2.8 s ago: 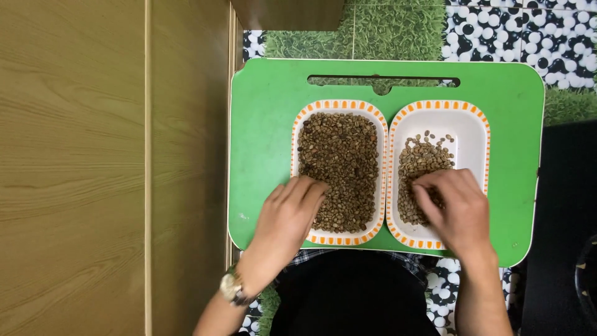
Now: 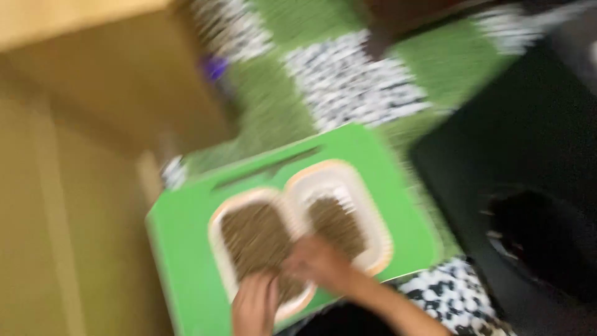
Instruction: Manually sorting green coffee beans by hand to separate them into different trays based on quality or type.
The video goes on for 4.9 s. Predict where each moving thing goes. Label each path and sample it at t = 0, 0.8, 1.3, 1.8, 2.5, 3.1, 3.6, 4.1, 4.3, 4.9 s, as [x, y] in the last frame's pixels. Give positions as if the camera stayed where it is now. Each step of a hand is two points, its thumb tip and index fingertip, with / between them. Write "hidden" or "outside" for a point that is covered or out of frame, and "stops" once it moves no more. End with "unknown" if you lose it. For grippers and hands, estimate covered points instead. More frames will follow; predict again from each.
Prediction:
green coffee bean: hidden [290, 278] [328, 241] hidden hidden hidden hidden hidden hidden hidden
green coffee bean: hidden hidden hidden hidden hidden [261, 258] [292, 277] [339, 241] [341, 239] hidden
left hand: [285, 288]/[287, 281] [273, 286]/[275, 281] [208, 259]/[207, 248] [215, 252]/[214, 247] [212, 261]/[212, 248] [257, 261]/[259, 257] [289, 280]/[292, 279] [332, 269]/[329, 267] [341, 266]/[333, 261] [237, 243]/[238, 235]
right hand: [290, 267]/[292, 264] [301, 283]/[298, 277] [333, 246]/[330, 236] [325, 253]/[322, 243] [315, 258]/[312, 248] [288, 264]/[284, 255] [299, 275]/[293, 271] [346, 248]/[341, 237] [346, 244]/[341, 233] [275, 236]/[275, 227]

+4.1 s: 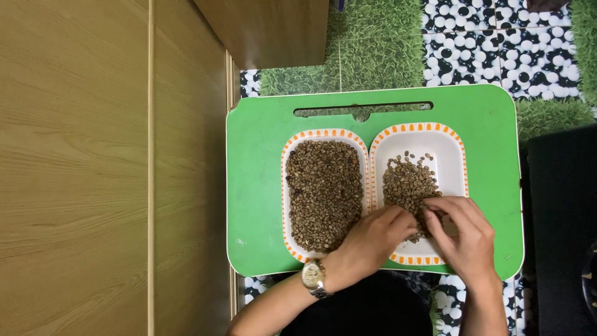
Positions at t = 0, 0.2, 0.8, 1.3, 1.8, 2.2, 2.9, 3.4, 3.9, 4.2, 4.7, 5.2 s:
left hand: [411, 229]/[408, 227] [422, 231]/[414, 222] [320, 163]/[323, 156] [317, 154]/[319, 146] [315, 149]/[319, 146] [314, 152]/[316, 147] [307, 153]/[309, 151] [317, 159]/[314, 155] [323, 159]/[314, 159] [325, 162]/[315, 161] [327, 162]/[325, 159] [352, 196]/[347, 186]
right hand: [427, 215]/[428, 202] [431, 211]/[432, 199] [365, 172]/[368, 164] [341, 155]/[349, 153] [346, 159]/[352, 158] [392, 183]/[394, 175] [332, 159]/[335, 158] [393, 191]/[396, 182] [354, 184]/[354, 175] [351, 179]/[348, 174] [392, 187]/[393, 181] [357, 199]/[356, 194]

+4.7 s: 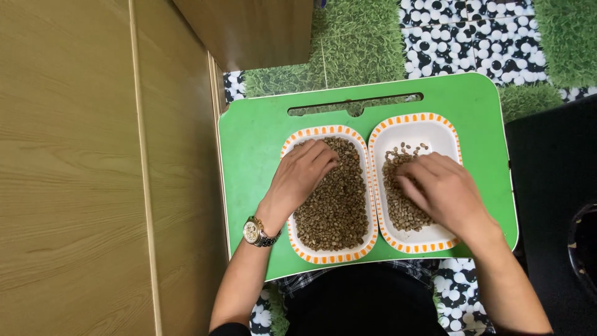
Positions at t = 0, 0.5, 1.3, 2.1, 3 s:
green coffee bean: hidden [364, 191] [419, 177] hidden hidden
green coffee bean: hidden hidden hidden [353, 236] [423, 185]
left hand: [335, 159]/[334, 156] [362, 190]/[357, 181] [330, 179]/[343, 171] [351, 239]/[350, 235] [323, 226]/[329, 206]
right hand: [401, 178]/[401, 173] [368, 193]/[367, 189] [423, 183]/[424, 175] [356, 241]/[355, 231] [427, 189]/[430, 180]

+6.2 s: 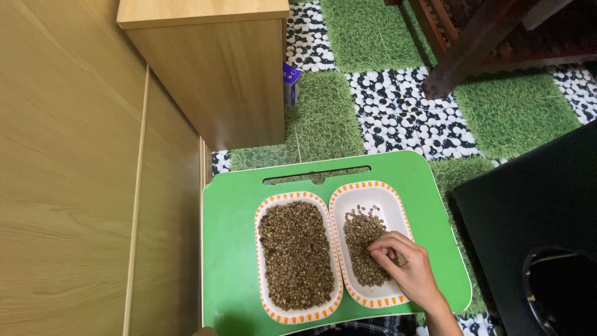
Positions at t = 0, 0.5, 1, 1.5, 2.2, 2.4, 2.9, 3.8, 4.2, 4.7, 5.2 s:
right hand: [373, 255]/[370, 253] [371, 258]/[369, 256] [373, 252]/[374, 246] [328, 266]/[329, 251] [313, 265]/[316, 262] [314, 262]/[317, 259] [309, 267]/[305, 252] [312, 261]/[316, 258] [344, 246]/[347, 242] [308, 281]/[307, 275] [341, 260]/[342, 257]

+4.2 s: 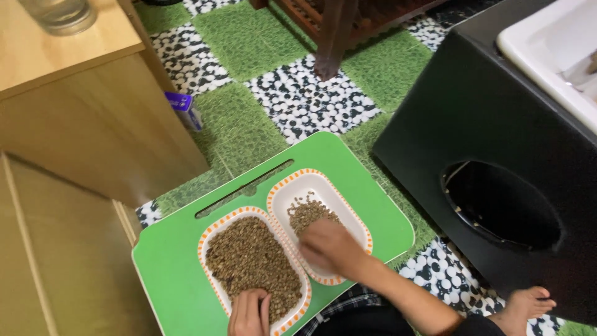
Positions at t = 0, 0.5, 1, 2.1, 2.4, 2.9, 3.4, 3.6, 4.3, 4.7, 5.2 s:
green coffee bean: hidden hidden hidden hidden hidden hidden [263, 233] [272, 226] [305, 201] [308, 200] hidden
left hand: [267, 298]/[266, 297] [276, 305]/[273, 300] [290, 297]/[287, 286] [236, 263]/[229, 254] [233, 264]/[229, 253] [231, 264]/[229, 255] [225, 265]/[230, 252] [227, 263]/[231, 252] [260, 237]/[260, 233] [289, 214]/[290, 214] [296, 209]/[298, 208]
right hand: [298, 253]/[299, 249] [276, 305]/[274, 299] [303, 267]/[303, 264] [254, 239]/[254, 234] [254, 237]/[252, 232] [249, 242]/[250, 237] [268, 234]/[264, 230] [278, 230]/[273, 225] [312, 203]/[307, 200] [316, 200]/[310, 198] [317, 201]/[314, 197]

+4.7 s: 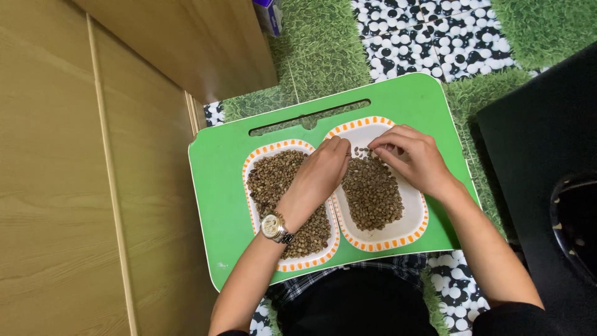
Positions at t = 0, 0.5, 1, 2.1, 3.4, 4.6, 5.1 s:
left hand: [343, 157]/[344, 156] [353, 154]/[355, 154] [357, 158]/[350, 158] [247, 179]/[249, 172] [340, 171]/[339, 172] [279, 167]/[281, 161] [263, 180]/[265, 179]
right hand: [379, 152]/[374, 147] [380, 153]/[378, 148] [374, 157]/[373, 151] [282, 165]/[285, 165] [384, 159]/[386, 155] [300, 163]/[305, 158] [291, 162]/[297, 161]

